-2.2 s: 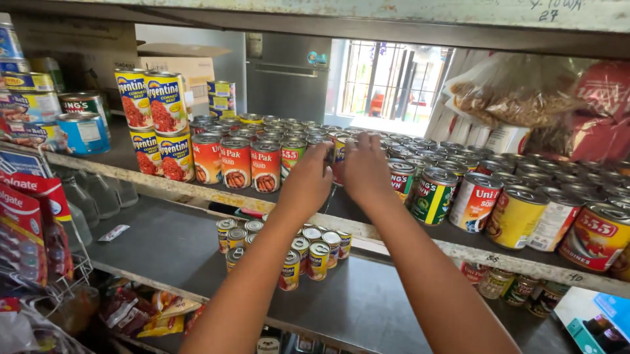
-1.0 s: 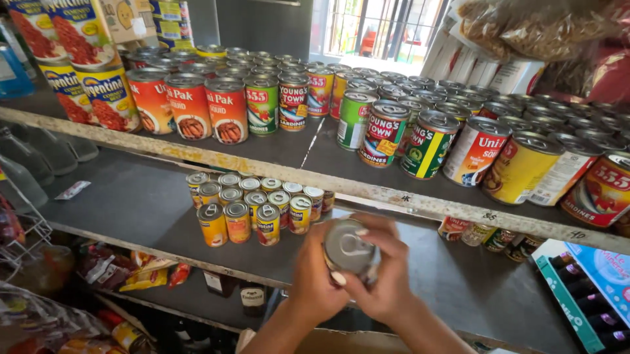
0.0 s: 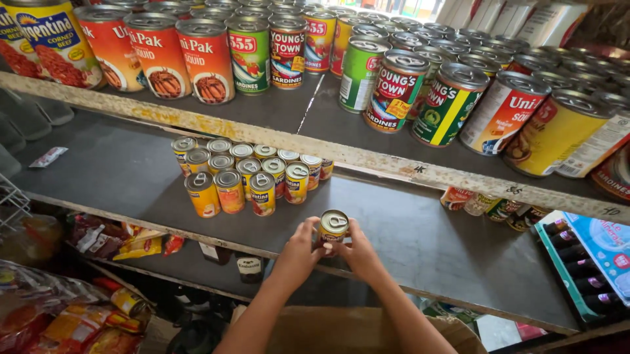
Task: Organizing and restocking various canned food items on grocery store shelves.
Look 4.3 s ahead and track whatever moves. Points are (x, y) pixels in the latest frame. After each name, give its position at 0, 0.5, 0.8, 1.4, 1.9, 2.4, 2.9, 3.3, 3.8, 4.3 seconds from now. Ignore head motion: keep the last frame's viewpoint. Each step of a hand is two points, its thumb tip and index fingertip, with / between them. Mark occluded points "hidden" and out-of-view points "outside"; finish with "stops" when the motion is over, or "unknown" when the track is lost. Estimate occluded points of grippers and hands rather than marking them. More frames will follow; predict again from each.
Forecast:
yellow Argentina corned beef can: (333, 232) (307, 212) (289, 200) (283, 197) (276, 195) stops
yellow Argentina corned beef can: outside outside outside outside outside outside outside outside (279, 173) (329, 231)
left hand: (327, 247)/(316, 221) (305, 232)/(295, 222) (301, 234)/(289, 211) (180, 163)/(158, 129) outside outside outside (85, 12)/outside (285, 206)/(267, 131) (336, 257)/(331, 219)
right hand: (329, 243)/(339, 221) (310, 216)/(315, 206) (296, 221)/(302, 210) (232, 199)/(214, 175) (94, 27)/outside (75, 22)/outside (98, 32)/outside (169, 78)/outside (317, 214)/(304, 130) (340, 244)/(335, 218)

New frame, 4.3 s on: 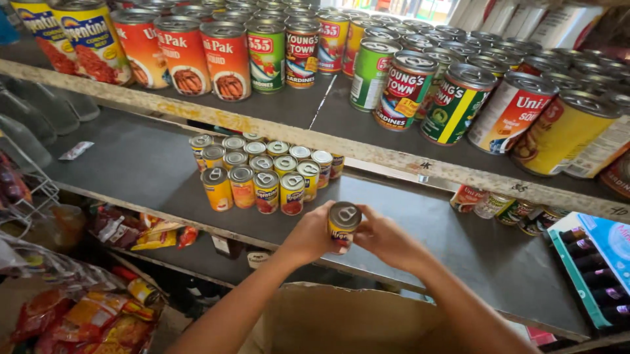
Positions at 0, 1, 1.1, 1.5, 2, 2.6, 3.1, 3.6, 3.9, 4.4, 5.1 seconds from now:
yellow Argentina corned beef can: (343, 224) (321, 196) (321, 192) (318, 186) stops
yellow Argentina corned beef can: outside outside outside outside outside outside outside outside outside (343, 180) (354, 207)
left hand: (349, 250)/(344, 213) (323, 215)/(315, 207) (322, 214)/(315, 205) (294, 187)/(293, 175) outside outside outside outside (130, 22)/outside (332, 216)/(320, 166) (330, 201)/(326, 176)
right hand: (352, 238)/(348, 212) (330, 223)/(334, 206) (327, 220)/(328, 206) (313, 221)/(305, 195) (149, 71)/outside (92, 12)/outside outside (144, 13)/outside (220, 70)/outside (349, 208)/(353, 151) (350, 212)/(366, 197)

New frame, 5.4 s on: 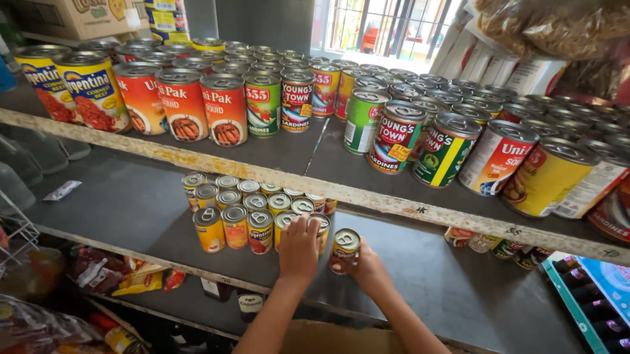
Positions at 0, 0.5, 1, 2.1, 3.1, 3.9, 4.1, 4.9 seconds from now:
yellow Argentina corned beef can: (345, 251) (332, 231) (325, 222) hidden hidden (322, 218) stops
yellow Argentina corned beef can: (94, 91) (94, 91) (94, 91) (80, 90) (153, 178) (347, 267) (337, 271) (331, 238)
left hand: (322, 238)/(316, 223) (314, 239)/(313, 223) (310, 244)/(315, 225) (87, 107)/(43, 76) (190, 203)/(130, 170) (350, 283)/(329, 260) (338, 287)/(318, 258) (327, 268)/(312, 244)
right hand: (334, 263)/(346, 240) (348, 219)/(332, 223) (340, 217)/(319, 232) (119, 98)/(70, 47) (196, 221)/(187, 142) (340, 288)/(357, 257) (335, 289)/(350, 260) (346, 228)/(329, 235)

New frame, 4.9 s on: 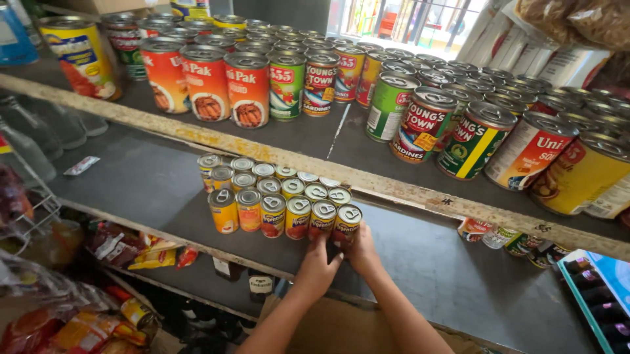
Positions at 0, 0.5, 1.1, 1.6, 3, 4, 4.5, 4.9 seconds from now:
yellow Argentina corned beef can: (82, 58) (82, 58) (82, 58) (81, 58) (322, 241) (319, 245) (317, 245) (322, 250)
left hand: (340, 254)/(327, 230) (214, 192)/(214, 176) (95, 91)/(41, 60) (96, 78)/(60, 67) (326, 267)/(310, 243) (329, 218)/(322, 220) (311, 262)/(306, 238) (321, 269)/(314, 247)
right hand: (361, 217)/(343, 222) (302, 239)/(313, 232) (150, 109)/(128, 65) (136, 119)/(122, 55) (333, 285)/(336, 250) (323, 266)/(333, 243) (342, 259)/(347, 244) (336, 253)/(362, 224)

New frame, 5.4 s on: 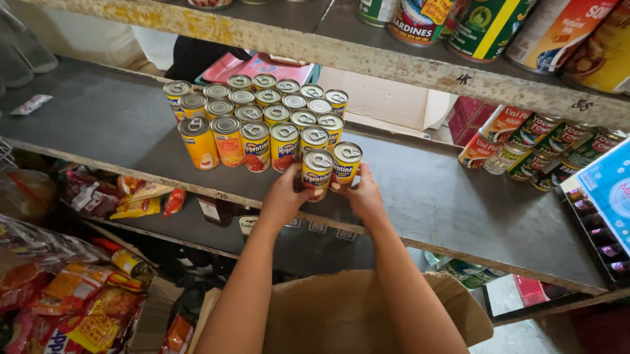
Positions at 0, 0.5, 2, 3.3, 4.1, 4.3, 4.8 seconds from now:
yellow Argentina corned beef can: (345, 165) (346, 168) (367, 149) (338, 146) (338, 147) stops
yellow Argentina corned beef can: (316, 175) (317, 174) (323, 183) (328, 194) stops
left hand: (320, 194)/(310, 171) (319, 192)/(310, 169) (322, 176)/(316, 154) (320, 177)/(321, 159) (320, 177)/(320, 157) (322, 177)/(322, 157) (330, 181)/(326, 161)
right hand: (332, 186)/(350, 166) (334, 188)/(353, 168) (352, 171)/(366, 146) (336, 175)/(340, 155) (337, 179)/(341, 159) (338, 179)/(342, 162) (335, 193)/(341, 164)

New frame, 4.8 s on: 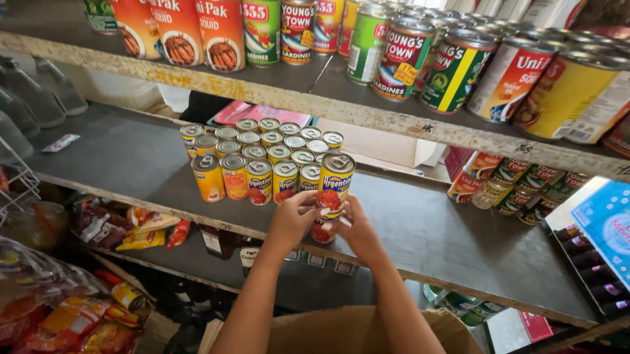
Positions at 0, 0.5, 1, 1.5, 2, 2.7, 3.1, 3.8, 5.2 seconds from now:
yellow Argentina corned beef can: (310, 179) (310, 179) (310, 179) (310, 179) (310, 179) (310, 179) (310, 179) (310, 179) (319, 197)
yellow Argentina corned beef can: (334, 184) (342, 184) (416, 199) (457, 210) (462, 213) (462, 196) stops
yellow Argentina corned beef can: (324, 225) (335, 222) (399, 245) (434, 255) (435, 255) (434, 233) (438, 229) stops
left hand: (324, 211)/(321, 194) (340, 215)/(331, 193) (412, 233)/(403, 211) (450, 243)/(444, 222) (445, 237)/(443, 219) (426, 230)/(420, 215) (416, 225)/(409, 213) (274, 191)/(273, 184) (285, 199)/(265, 178)
right hand: (329, 223)/(335, 196) (323, 234)/(336, 203) (408, 231)/(399, 224) (432, 251)/(451, 229) (441, 235)/(462, 228) (439, 214)/(457, 211) (445, 221)/(500, 211) (335, 214)/(337, 195) (315, 214)/(325, 198)

